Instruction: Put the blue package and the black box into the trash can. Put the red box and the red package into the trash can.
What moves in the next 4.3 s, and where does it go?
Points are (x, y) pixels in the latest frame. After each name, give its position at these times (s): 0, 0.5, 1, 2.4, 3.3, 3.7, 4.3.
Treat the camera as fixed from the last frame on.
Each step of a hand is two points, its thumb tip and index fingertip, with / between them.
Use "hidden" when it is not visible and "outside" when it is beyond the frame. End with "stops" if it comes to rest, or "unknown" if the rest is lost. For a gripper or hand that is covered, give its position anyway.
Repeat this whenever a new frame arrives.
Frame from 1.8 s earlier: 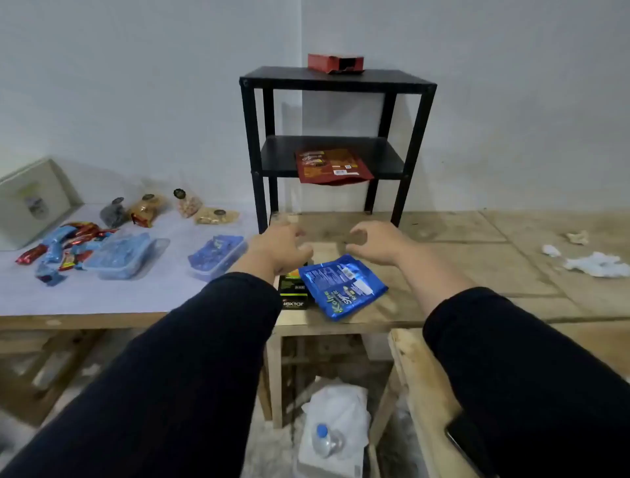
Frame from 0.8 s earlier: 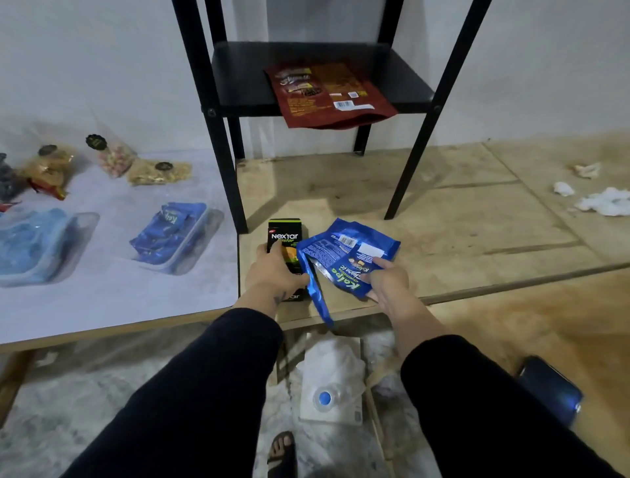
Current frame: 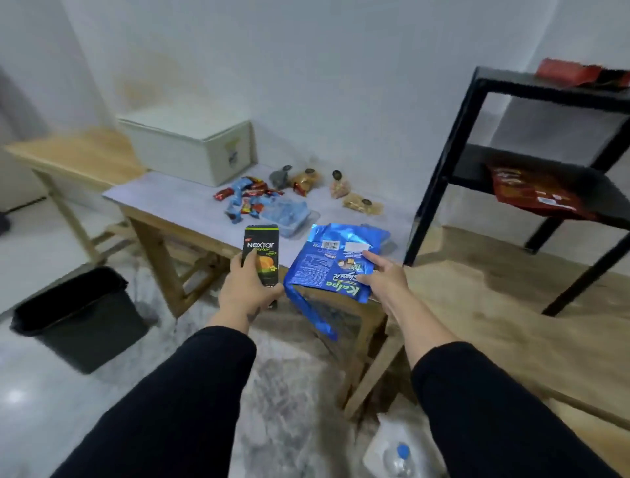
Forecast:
blue Kalpa snack package: (333, 261) (114, 256) (36, 240) hidden hidden hidden hidden
black Nextar box: (262, 252) (26, 274) outside hidden hidden hidden hidden
left hand: (285, 283)/(253, 247) (59, 295)/(17, 271) outside (39, 293)/(30, 302) (41, 209)/(49, 205) (159, 230)/(177, 220) (373, 234)/(391, 213)
right hand: (355, 279)/(362, 253) (142, 262)/(146, 238) (59, 238)/(57, 222) (65, 285)/(72, 282) (69, 207)/(86, 198) (181, 237)/(204, 225) (411, 293)/(439, 271)

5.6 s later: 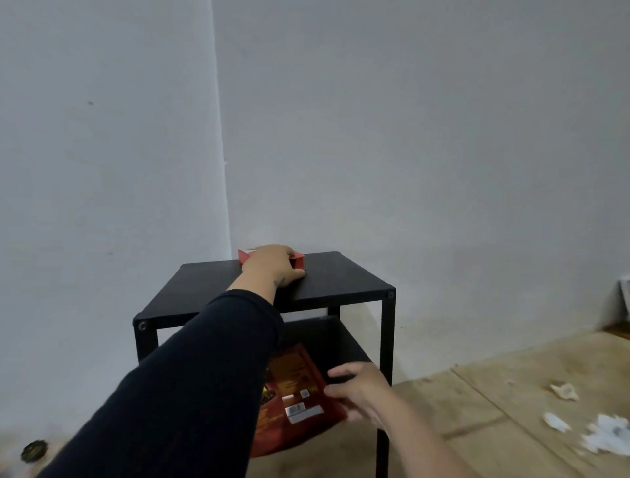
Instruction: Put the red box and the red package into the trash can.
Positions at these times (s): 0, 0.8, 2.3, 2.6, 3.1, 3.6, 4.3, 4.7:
red snack box: (272, 258) (210, 284) hidden hidden hidden hidden hidden hidden
red snack package: (293, 399) (280, 430) hidden hidden hidden hidden hidden hidden
left hand: (305, 269)/(293, 250) (185, 305)/(195, 285) unknown
right hand: (326, 394)/(327, 375) (311, 462)/(308, 424) unknown

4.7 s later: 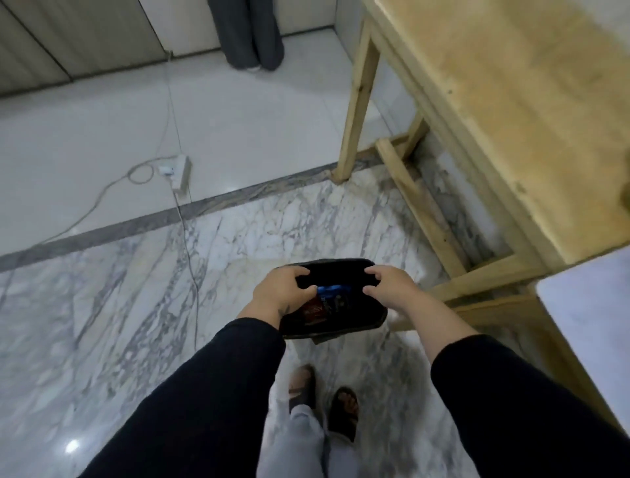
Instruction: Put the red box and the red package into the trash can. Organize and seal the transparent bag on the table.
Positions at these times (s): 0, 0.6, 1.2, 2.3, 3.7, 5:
left hand: (317, 286)/(309, 271) (512, 305)/(495, 266) unknown
right hand: (363, 285)/(365, 268) (599, 354)/(600, 306) unknown

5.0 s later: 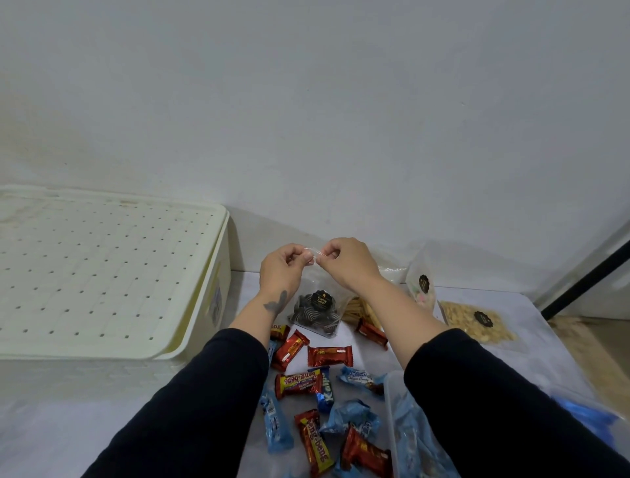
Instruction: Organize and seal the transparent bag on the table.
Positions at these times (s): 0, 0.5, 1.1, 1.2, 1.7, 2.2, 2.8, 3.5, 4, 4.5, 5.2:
clear bag of dark cookies: (317, 299) (314, 296) (320, 292) (320, 291) (315, 288) (307, 289) (299, 258) (294, 266) stops
clear bag of orange chips: (358, 311) (358, 311) (358, 311) (358, 311) (358, 311) (358, 311) (358, 311) (370, 289) (373, 293) (376, 304) (379, 303)
left hand: (307, 252)/(312, 253) (306, 250)/(309, 251) (313, 244)/(317, 245) (310, 243)/(314, 244) (315, 231)/(314, 252) (303, 243)/(309, 249) (306, 246)/(313, 252) (363, 285)/(349, 275) (362, 249)/(363, 250) (365, 258)/(369, 259) (369, 253)/(374, 253)
right hand: (315, 254)/(320, 259) (329, 262)/(322, 256) (349, 267)/(341, 259) (346, 269)/(342, 257) (344, 265)/(334, 257) (327, 246)/(324, 254) (339, 246)/(337, 236) (400, 270)/(409, 263) (412, 266)/(407, 270) (413, 277)/(410, 282) (400, 266)/(398, 268)

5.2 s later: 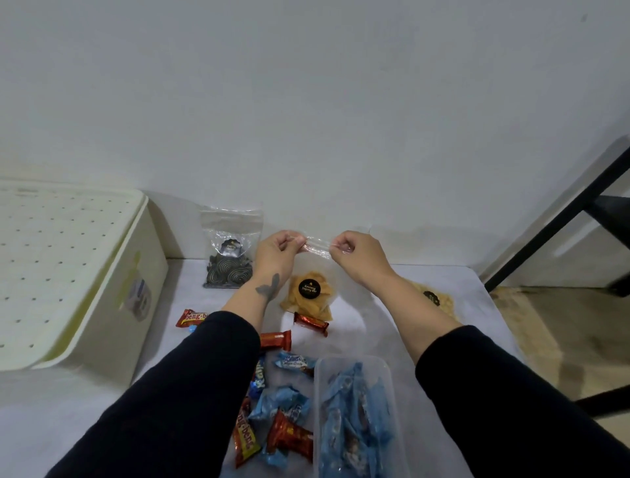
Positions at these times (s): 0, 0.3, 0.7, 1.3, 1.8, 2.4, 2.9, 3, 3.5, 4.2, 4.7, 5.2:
clear bag of orange chips: (310, 287) (311, 286) (313, 286) (310, 285) (304, 282) (304, 273) (296, 258) (299, 259) (292, 253) stops
clear bag of pastel candies: (378, 261) (378, 261) (378, 261) (378, 261) (378, 261) (378, 261) (378, 261) (378, 261) (375, 268) (355, 283) (353, 296) (357, 301)
left hand: (300, 236)/(305, 235) (301, 238)/(304, 238) (293, 238)/(297, 242) (294, 240)/(296, 241) (288, 234)/(292, 236) (304, 232)/(308, 240) (288, 225)/(293, 228) (295, 229)/(300, 233) (377, 263)/(366, 260) (349, 244)/(352, 250) (355, 255)/(353, 259) (359, 260)/(359, 264)
right hand: (332, 248)/(330, 250) (322, 248)/(321, 248) (318, 248)/(317, 248) (307, 239)/(306, 242) (306, 231)/(306, 241) (327, 234)/(323, 245) (308, 214)/(304, 214) (318, 216)/(312, 209) (393, 257)/(386, 241) (390, 266)/(397, 249) (394, 268)/(390, 270) (394, 274)/(393, 275)

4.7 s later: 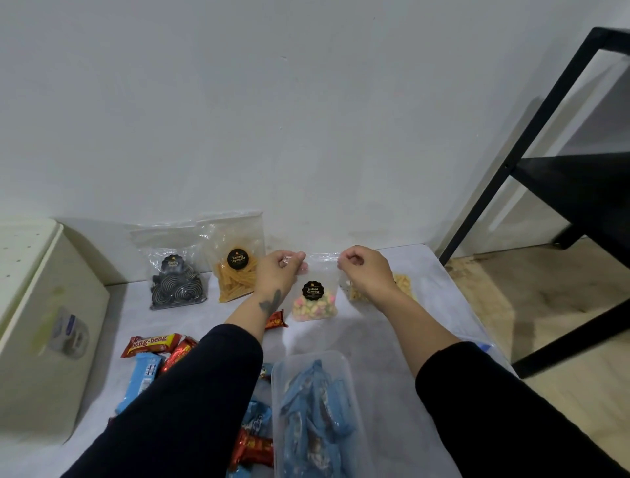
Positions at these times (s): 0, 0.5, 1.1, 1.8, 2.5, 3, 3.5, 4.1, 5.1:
clear bag of pastel candies: (314, 292) (317, 297) (318, 299) (326, 299) (321, 301) (318, 302) (309, 298) (310, 296) (285, 249)
left hand: (301, 252)/(301, 257) (307, 256)/(307, 261) (309, 257)/(310, 262) (316, 259)/(318, 265) (310, 260)/(314, 264) (305, 259)/(308, 262) (295, 253)/(299, 254) (304, 252)/(311, 260) (280, 259)/(266, 244)
right hand: (341, 260)/(337, 262) (342, 266)/(341, 266) (336, 265)/(334, 264) (333, 265)/(330, 265) (320, 261)/(324, 264) (314, 263)/(318, 266) (339, 269)/(327, 265) (325, 259)/(324, 268) (298, 221)/(299, 215)

